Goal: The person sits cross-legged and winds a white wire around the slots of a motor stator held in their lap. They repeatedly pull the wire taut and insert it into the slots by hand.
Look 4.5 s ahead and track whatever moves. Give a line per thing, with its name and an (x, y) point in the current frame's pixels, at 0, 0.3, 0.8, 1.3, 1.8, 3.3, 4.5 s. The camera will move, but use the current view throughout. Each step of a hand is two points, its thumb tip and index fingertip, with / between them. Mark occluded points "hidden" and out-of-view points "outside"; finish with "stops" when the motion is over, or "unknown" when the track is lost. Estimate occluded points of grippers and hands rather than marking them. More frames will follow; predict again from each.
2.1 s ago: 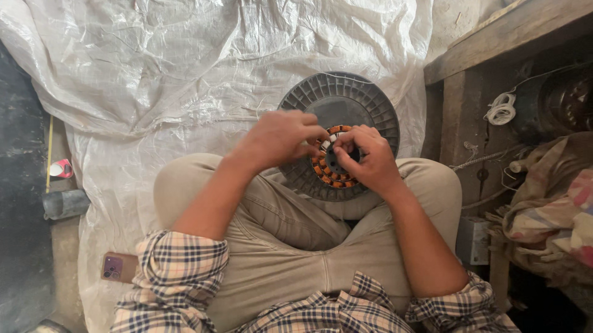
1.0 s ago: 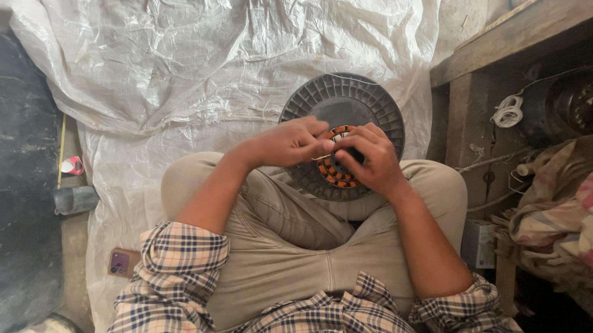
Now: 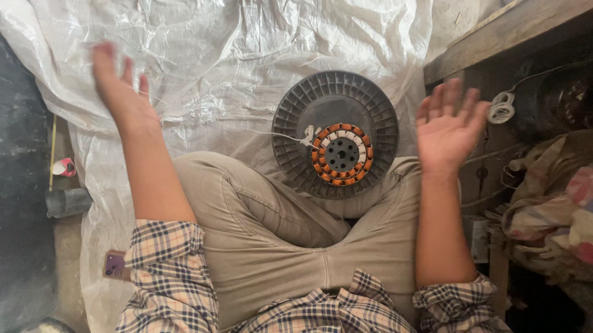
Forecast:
white wire: (273, 134) (276, 135) (319, 144) (316, 151) (331, 143) (275, 129) (325, 143)
left hand: (96, 49)/(101, 39) (222, 97)/(198, 104) (318, 148)/(320, 137) (319, 144)/(319, 139) (330, 152)/(322, 146) (190, 100)/(161, 98) (325, 152)/(327, 141)
right hand: (488, 102)/(474, 86) (341, 143)/(346, 143) (325, 152)/(329, 148) (344, 135)/(344, 135) (340, 139)/(344, 136) (327, 151)/(331, 149) (329, 150)/(336, 152)

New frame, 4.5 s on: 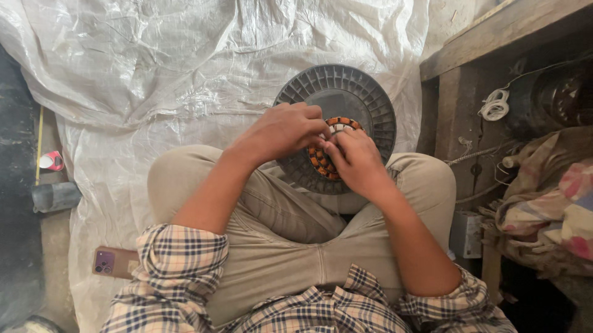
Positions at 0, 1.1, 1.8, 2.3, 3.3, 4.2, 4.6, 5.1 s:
white wire: (323, 138) (371, 187) (276, 123) (284, 121) (297, 126) (330, 142) (341, 133) (345, 134)
motor stator with copper coils: (338, 148) (341, 160) (345, 160) (358, 170) (356, 165) (358, 167) (364, 154) (361, 152)
left hand: (323, 146)/(326, 136) (91, 33)/(134, 2) (223, 96)/(209, 106) (234, 104)/(216, 108) (280, 134)/(267, 127) (330, 151)/(330, 138) (335, 147)/(332, 140) (336, 144)/(332, 137)
right hand: (327, 145)/(333, 147) outside/(535, 306) (328, 172)/(328, 166) (323, 173)/(380, 134) (329, 173)/(363, 134) (338, 189)/(361, 134) (350, 151)/(369, 121) (346, 151)/(348, 141)

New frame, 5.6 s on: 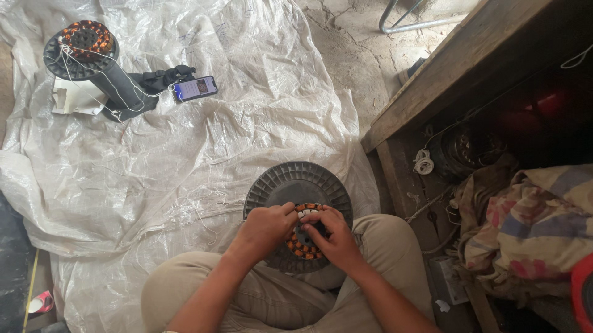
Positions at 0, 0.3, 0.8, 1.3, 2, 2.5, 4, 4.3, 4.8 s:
white wire: (300, 216) (299, 219) (291, 222) (283, 226) (287, 225) (293, 220) (233, 225) (236, 216) (294, 227)
left hand: (293, 227)/(291, 221) (296, 226)/(289, 218) (291, 230)/(288, 224) (287, 236)/(287, 225) (284, 216)/(281, 212) (289, 222)/(288, 213) (65, 185)/(83, 196) (77, 176)/(88, 175) (291, 224)/(290, 205)
right hand: (306, 228)/(305, 222) (306, 229)/(304, 222) (306, 227)/(305, 220) (309, 221)/(306, 218) (306, 226)/(304, 220) (305, 227)/(303, 220) (327, 236)/(331, 260) (352, 236)/(345, 250) (311, 230)/(312, 235)

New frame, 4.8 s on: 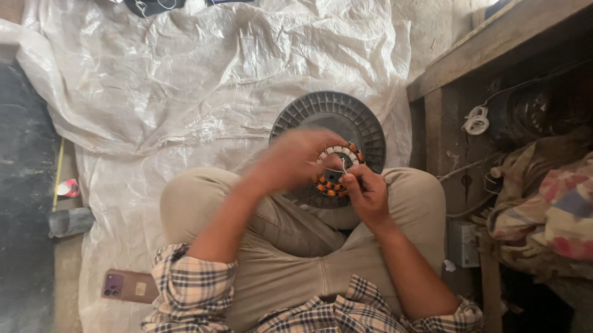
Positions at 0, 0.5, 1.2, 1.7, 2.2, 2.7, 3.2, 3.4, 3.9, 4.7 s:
white wire: (334, 169) (310, 136) (283, 159) (317, 121) (316, 117) (307, 121) (280, 148) (269, 133) (250, 139) (311, 157)
left hand: (335, 164)/(335, 145) (265, 96)/(274, 93) (281, 132)/(281, 118) (328, 176)/(328, 165) (325, 171)/(320, 163) (334, 174)/(330, 170) (126, 91)/(195, 116) (68, 84)/(122, 73) (52, 89)/(69, 60) (306, 157)/(304, 140)
right hand: (349, 176)/(348, 181) (362, 172)/(358, 179) (332, 173)/(335, 167) (338, 169)/(343, 165) (332, 171)/(335, 166) (332, 174)/(336, 166) (315, 191)/(328, 180) (377, 181)/(353, 182) (468, 138)/(451, 117) (325, 164)/(329, 163)

